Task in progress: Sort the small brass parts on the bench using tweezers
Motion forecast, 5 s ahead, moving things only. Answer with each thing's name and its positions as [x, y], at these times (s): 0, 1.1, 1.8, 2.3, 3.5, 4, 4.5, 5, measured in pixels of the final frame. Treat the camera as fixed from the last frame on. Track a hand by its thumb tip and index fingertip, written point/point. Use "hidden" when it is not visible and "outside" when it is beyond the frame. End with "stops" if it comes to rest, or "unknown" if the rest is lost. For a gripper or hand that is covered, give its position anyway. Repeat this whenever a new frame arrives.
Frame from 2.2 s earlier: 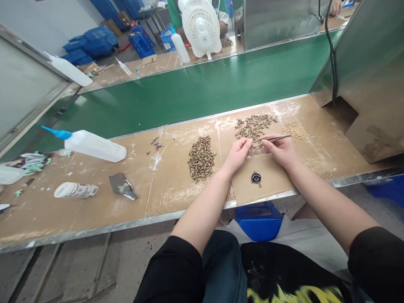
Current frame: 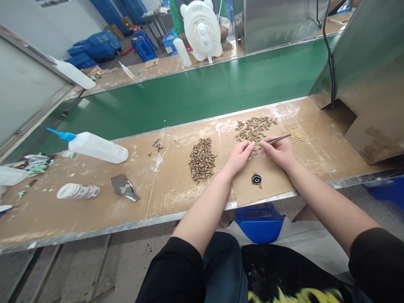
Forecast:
metal tweezers: [276, 140] [323, 125] [309, 133] [308, 133] [277, 134] [278, 131] [274, 127] [274, 129]
left hand: [256, 141]/[250, 154] [248, 136]/[248, 144] [251, 137]/[251, 145] [254, 139]/[253, 146] [252, 137]/[253, 148] [254, 138]/[255, 148] [257, 141]/[257, 150] [258, 140]/[257, 150]
right hand: [259, 143]/[259, 146] [308, 120]/[302, 125] [298, 130]/[298, 138] [296, 131]/[296, 139] [264, 135]/[259, 142] [266, 131]/[261, 139] stops

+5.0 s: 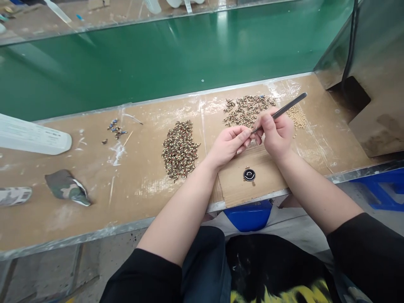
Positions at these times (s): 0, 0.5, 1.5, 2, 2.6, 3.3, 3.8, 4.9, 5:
metal tweezers: [279, 113] [288, 138] [272, 155] [361, 164] [310, 157] [261, 137] [289, 124] [283, 126] [283, 125]
small brass part: [251, 131] hidden hidden hidden hidden [250, 123] [259, 138] stops
left hand: [256, 128]/[252, 141] [256, 132]/[261, 131] [250, 127]/[254, 120] [254, 128]/[256, 128] [252, 122]/[256, 124] [249, 124]/[248, 124] [258, 141]/[257, 137] [257, 143]/[254, 135] [257, 143]/[254, 135]
right hand: [265, 113]/[259, 129] [273, 135]/[268, 148] [257, 157]/[261, 166] [313, 153]/[286, 163] [280, 146]/[274, 159] [247, 139]/[256, 151] [279, 120]/[271, 133] [273, 122]/[265, 135] [274, 122]/[265, 135]

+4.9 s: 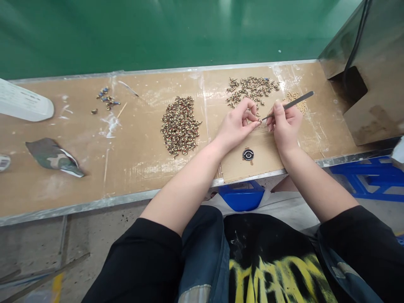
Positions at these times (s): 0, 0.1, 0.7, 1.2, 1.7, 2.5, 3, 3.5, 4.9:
metal tweezers: [286, 107] [286, 107] [297, 103] [326, 115] [317, 117] [310, 123] [290, 115] [290, 110] [281, 111]
small brass part: [260, 120] [260, 120] [251, 116] hidden hidden hidden [258, 115] [258, 114] hidden
left hand: [258, 125]/[256, 116] [258, 125]/[256, 116] [248, 120]/[246, 108] [240, 105]/[238, 100] [245, 105]/[243, 103] [266, 118]/[266, 128] [262, 107]/[252, 124] [263, 106]/[252, 124] [243, 106]/[239, 113]
right hand: [278, 101]/[267, 116] [278, 102]/[267, 117] [293, 94]/[280, 109] [312, 112]/[308, 118] [302, 115]/[300, 120] [293, 119]/[288, 127] [272, 111]/[264, 117] [275, 107]/[265, 117] [271, 108]/[264, 119]

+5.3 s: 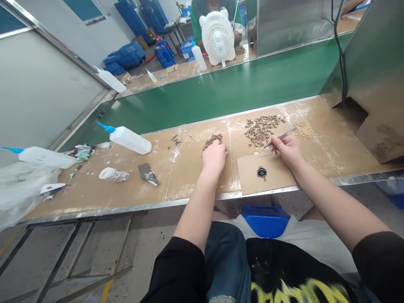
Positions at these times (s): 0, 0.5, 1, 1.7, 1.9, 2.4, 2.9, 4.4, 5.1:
metal tweezers: [280, 139] [285, 146] [276, 160] [290, 137] [291, 135] [290, 132] [288, 133] [290, 134] [287, 134]
left hand: [225, 152]/[224, 153] [225, 147]/[226, 149] [263, 138]/[262, 138] [269, 142]/[267, 141] [269, 142]/[266, 140] [271, 147]/[268, 145] [270, 148]/[267, 141] [247, 146]/[249, 139] [221, 151]/[222, 152]
right hand: [271, 137]/[269, 145] [271, 146]/[271, 155] [263, 163]/[270, 172] [279, 136]/[280, 145] [282, 129]/[281, 139] [282, 129]/[276, 138] [280, 131]/[273, 138] [284, 126]/[281, 136] [280, 128]/[278, 137]

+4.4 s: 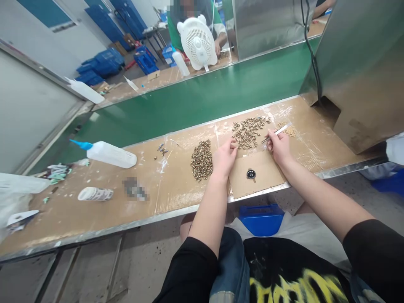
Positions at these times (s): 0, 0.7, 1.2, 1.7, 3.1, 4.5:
metal tweezers: [275, 135] [271, 135] [271, 135] [309, 128] [270, 140] [267, 142]
small brass part: hidden hidden hidden [237, 139] [254, 147] [253, 146]
left hand: [236, 149]/[237, 142] [210, 157]/[211, 157] [222, 145]/[222, 144] [236, 140]/[236, 137] [252, 147]/[254, 156] [252, 147]/[251, 156]
right hand: [267, 128]/[267, 137] [264, 130]/[263, 138] [264, 129]/[262, 138] [299, 122]/[298, 132] [257, 142]/[259, 148] [253, 142]/[259, 152]

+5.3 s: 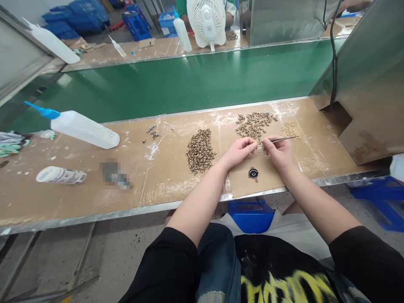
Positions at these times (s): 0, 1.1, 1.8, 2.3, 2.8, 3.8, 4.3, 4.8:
metal tweezers: [278, 141] [274, 138] [270, 137] [269, 135] [268, 135] [268, 136] [274, 134] [278, 134]
left hand: [259, 145]/[254, 150] [259, 147]/[254, 153] [260, 150]/[257, 156] [260, 152]/[258, 157] [261, 153]/[257, 158] [262, 154]/[258, 158] [260, 150]/[259, 153] [261, 150]/[257, 151]
right hand: [262, 139]/[262, 146] [262, 138]/[261, 144] [257, 139]/[257, 146] [255, 141]/[257, 148] [254, 141]/[257, 149] [254, 141]/[258, 149] [262, 136]/[262, 146] [263, 136]/[262, 144]

